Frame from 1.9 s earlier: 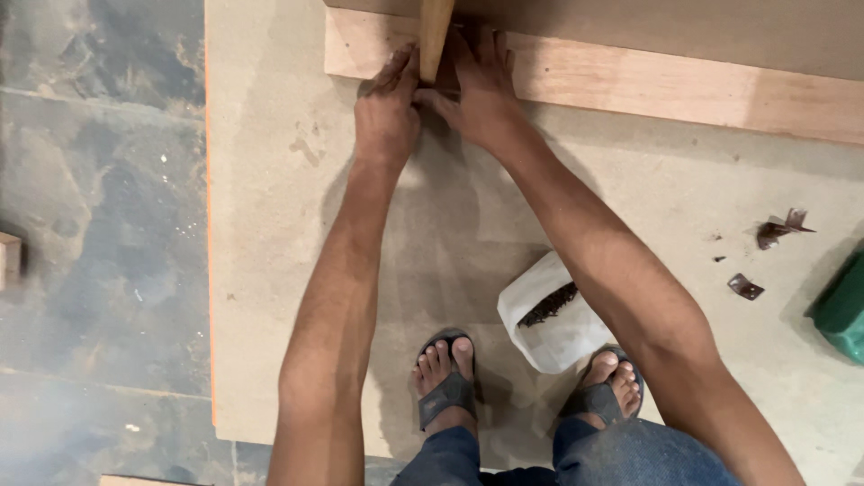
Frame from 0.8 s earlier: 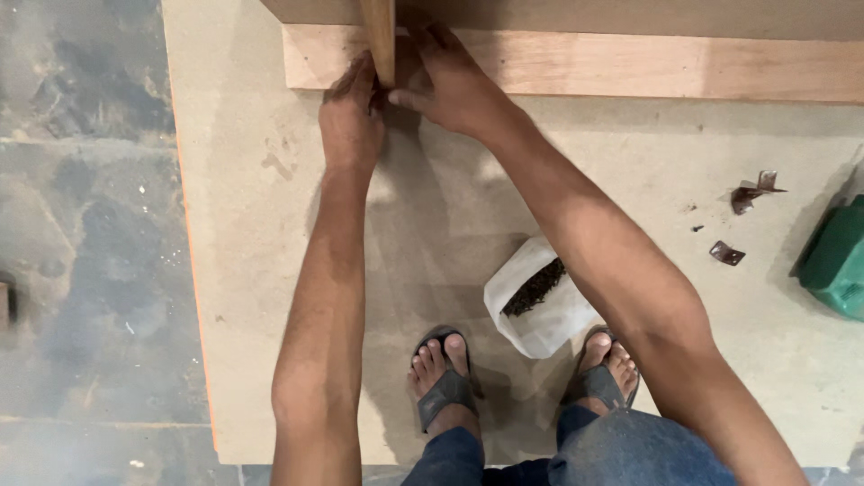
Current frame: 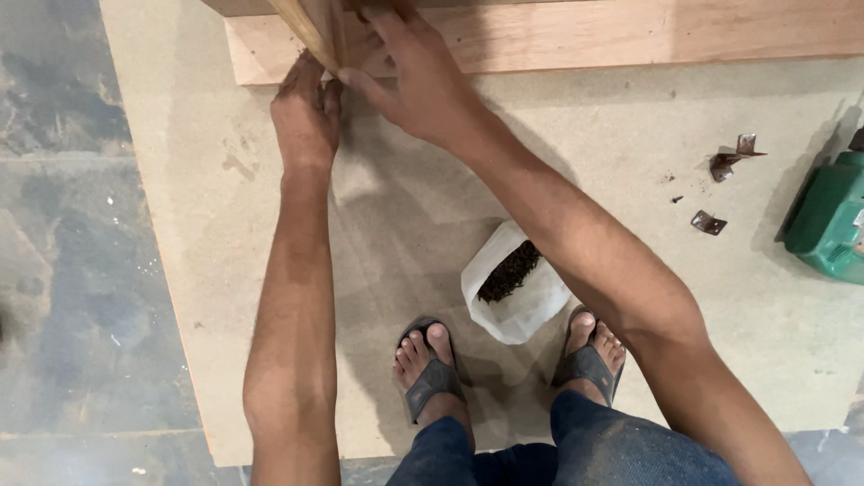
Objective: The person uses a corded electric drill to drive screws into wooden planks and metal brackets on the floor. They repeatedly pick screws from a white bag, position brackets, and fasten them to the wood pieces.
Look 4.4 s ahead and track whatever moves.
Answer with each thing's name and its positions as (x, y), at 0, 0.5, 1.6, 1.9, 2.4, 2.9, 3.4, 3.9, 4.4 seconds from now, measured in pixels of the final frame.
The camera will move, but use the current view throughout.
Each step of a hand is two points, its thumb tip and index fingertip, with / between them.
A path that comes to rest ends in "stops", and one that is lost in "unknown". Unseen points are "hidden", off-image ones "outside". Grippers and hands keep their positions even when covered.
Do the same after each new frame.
short wooden plank: (311, 30) (314, 32) (568, 182) (606, 179) (606, 179) (606, 179) (585, 171) (598, 219) (604, 240)
brown metal angle bracket: (707, 223) (707, 223) (707, 223) (735, 226) (725, 217) (702, 205) (659, 206) (641, 194) (616, 172)
left hand: (332, 85)/(323, 54) (352, 46)/outside (558, 216)/(553, 221) (576, 212)/(549, 208) (602, 213)/(606, 199) (471, 157)/(471, 125) (568, 237)/(604, 162) (574, 248)/(591, 205) (597, 191)/(603, 164)
right hand: (348, 72)/outside (381, 74)/outside (696, 255)/(687, 255) (736, 235)/(733, 229) (734, 223)/(738, 209) (707, 205)/(716, 185) (665, 207)/(664, 190) (648, 193)/(658, 183) (611, 181)/(630, 169)

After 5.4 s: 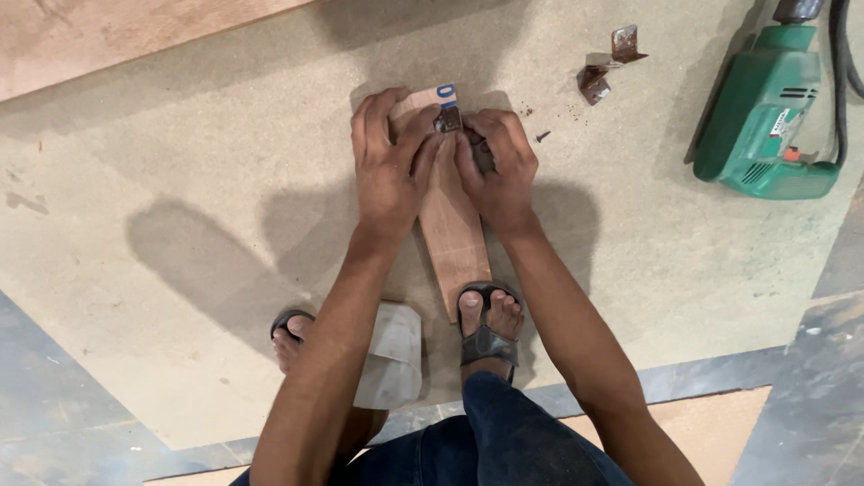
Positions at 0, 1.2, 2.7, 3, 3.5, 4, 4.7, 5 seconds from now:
green corded drill: (763, 119) (763, 119) (723, 20) (782, 95) (594, 160) (600, 173) (623, 38) (530, 24)
white screw container: (387, 355) (363, 338) (238, 276) stops
brown metal angle bracket: (448, 120) (433, 107) (433, 107) (433, 107) (433, 107) (433, 107) (433, 107) (424, 86)
left hand: (441, 141)/(437, 112) (368, 369)/(367, 359) (447, 51)/(460, 44) (404, 27)/(430, 27) (392, 37)/(414, 42) (394, 47)/(414, 43) (425, 59)/(431, 40) (425, 66)/(432, 48)
right hand: (459, 134)/(467, 117) (565, 122)/(563, 101) (705, 106)/(759, 61) (743, 189)/(780, 175) (623, 255)/(623, 244) (622, 261)/(621, 250) (715, 152)/(730, 134) (583, 99)/(648, 33)

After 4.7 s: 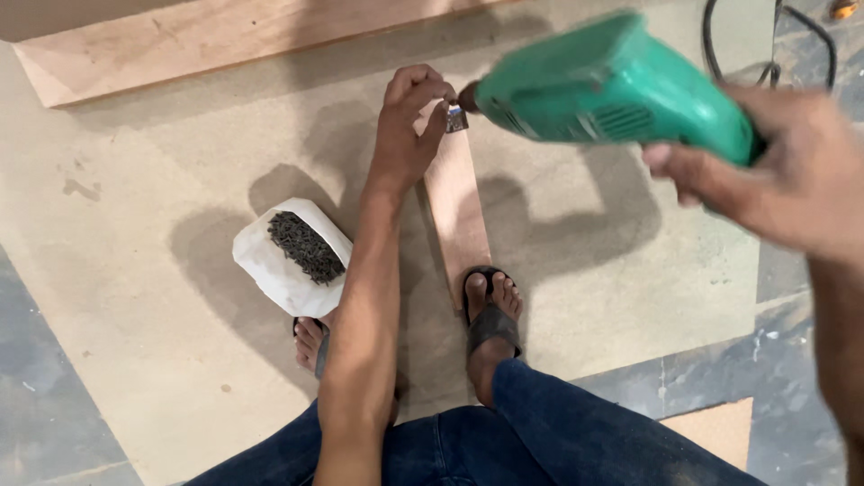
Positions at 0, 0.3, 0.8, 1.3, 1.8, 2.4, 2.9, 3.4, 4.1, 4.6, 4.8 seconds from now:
short wooden plank: (456, 200) (456, 200) (456, 200) (456, 200) (456, 200) (445, 209) (444, 206) (444, 204) (442, 203) (442, 210) (444, 211)
green corded drill: (594, 92) (534, 71) (518, 74) (510, 77) (511, 81) (483, 97) (487, 96) (482, 99) (476, 108) (477, 127) (481, 129)
brown metal angle bracket: (456, 119) (450, 118) (444, 118) (441, 121) (439, 125) hidden hidden hidden hidden hidden hidden
left hand: (441, 112)/(447, 97) (439, 120)/(445, 105) (430, 120)/(434, 105) (429, 121)/(434, 105) (426, 124)/(434, 110) (433, 130)/(422, 101) (426, 126)/(418, 99) (429, 125)/(422, 97) (421, 117)/(412, 98) (428, 137)/(424, 112) (430, 128)/(422, 112)
right hand: (668, 162)/(677, 154) (574, 115)/(613, 76) (546, 116)/(587, 82) (542, 120)/(578, 83) (539, 123)/(580, 100) (527, 133)/(501, 21) (533, 141)/(502, 32) (533, 136)/(491, 33) (522, 141)/(483, 50) (528, 148)/(486, 66) (528, 153)/(485, 74)

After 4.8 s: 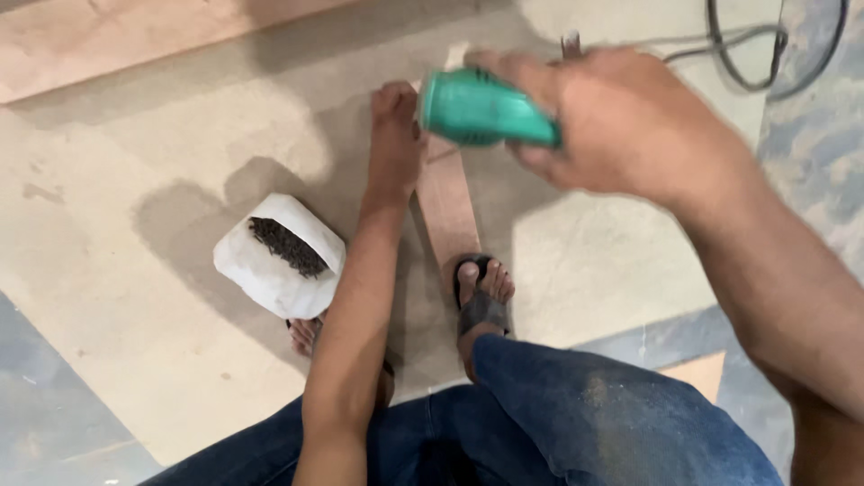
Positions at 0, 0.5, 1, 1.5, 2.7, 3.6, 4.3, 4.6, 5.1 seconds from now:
short wooden plank: (444, 192) (446, 178) (446, 168) (444, 173) (435, 190) (423, 181) (463, 177) stops
green corded drill: (482, 108) (579, 91) (562, 122) (557, 122) (552, 115) (540, 113) (729, 67) (689, 46) (675, 70)
brown metal angle bracket: hidden (462, 75) (489, 61) (486, 58) (497, 122) stops
left hand: (429, 109)/(421, 93) (438, 128)/(435, 88) (433, 126)/(432, 99) (443, 130)/(436, 86) (436, 118)/(402, 76) (434, 131)/(409, 74) (322, 227)/(311, 221) (313, 224)/(315, 221) (319, 228)/(318, 223)
right hand: (528, 132)/(484, 52) (599, 147)/(609, 59) (584, 169)/(593, 92) (582, 174)/(592, 89) (572, 164)/(581, 82) (567, 164)/(571, 80) (682, 155)/(655, 133) (655, 145)/(644, 112) (647, 163)/(652, 104)

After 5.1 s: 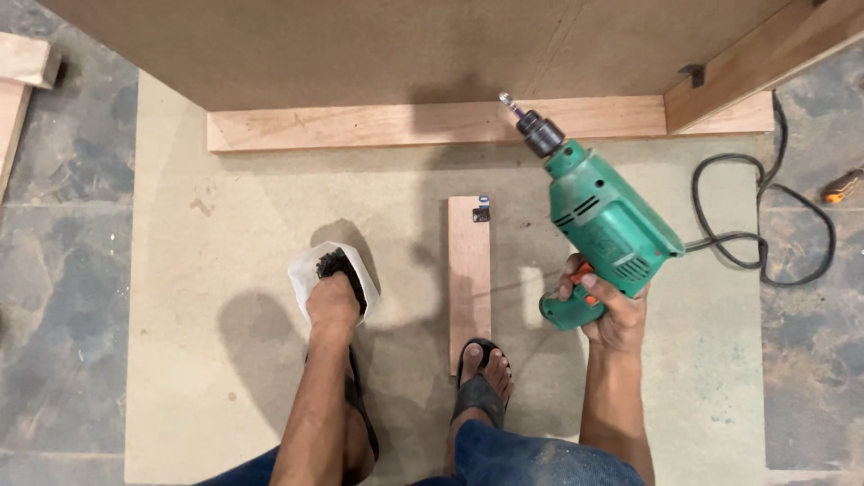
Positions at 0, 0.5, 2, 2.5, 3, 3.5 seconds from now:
green corded drill: (607, 223) (585, 244) (513, 181) (507, 185) (504, 185) (509, 199)
left hand: (343, 294)/(343, 290) (381, 191)/(384, 195) (463, 221)/(471, 211) (459, 224)/(468, 214) (455, 201)/(462, 193) (508, 157)/(530, 162)
right hand: (588, 280)/(595, 242) (579, 304)/(582, 269) (531, 218)/(531, 154) (525, 218)/(527, 160) (520, 220)/(521, 158) (526, 233)/(526, 173)

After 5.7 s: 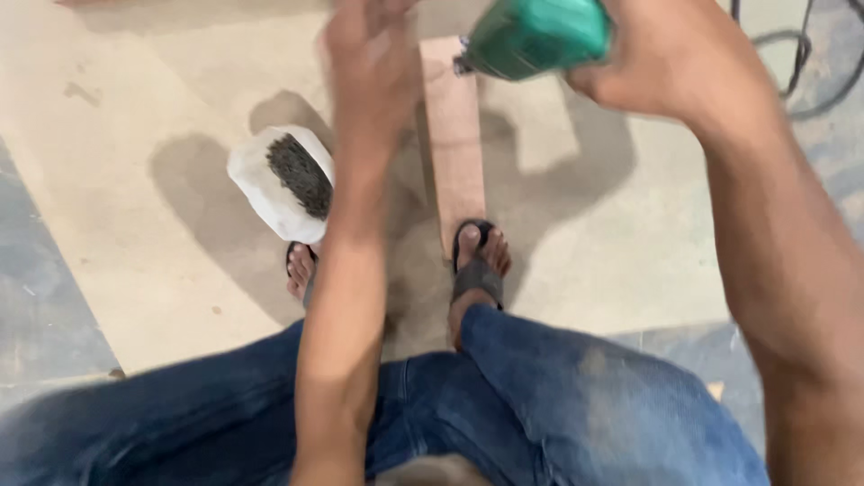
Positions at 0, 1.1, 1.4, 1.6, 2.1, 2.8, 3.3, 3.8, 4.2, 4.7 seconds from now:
short wooden plank: (455, 146) (455, 146) (455, 146) (455, 146) (455, 146) (368, 93) (377, 70) stops
green corded drill: hidden (599, 89) (583, 128) (578, 123) (603, 133) (691, 98) (748, 80) (644, 47) (626, 56) (617, 67)
brown metal angle bracket: (463, 63) (463, 63) (463, 63) (463, 63) (463, 63) (309, 18) outside outside outside hidden
brown metal angle bracket: hidden hidden (576, 45) (576, 45) (576, 45) (576, 45) (547, 57) (509, 83) (479, 103) (443, 128)
small black screw: hidden hidden (370, 61) (373, 49) (410, 49) hidden hidden outside hidden hidden
left hand: (393, 10)/(391, 11) (314, 91)/(298, 79) (352, 41)/(366, 44) (360, 41)/(373, 48) (403, 42)/(420, 52) (408, 84)/(346, 55) (547, 61)/(537, 57) (473, 127)/(482, 108) (457, 135)/(468, 116) (443, 148)/(430, 121)

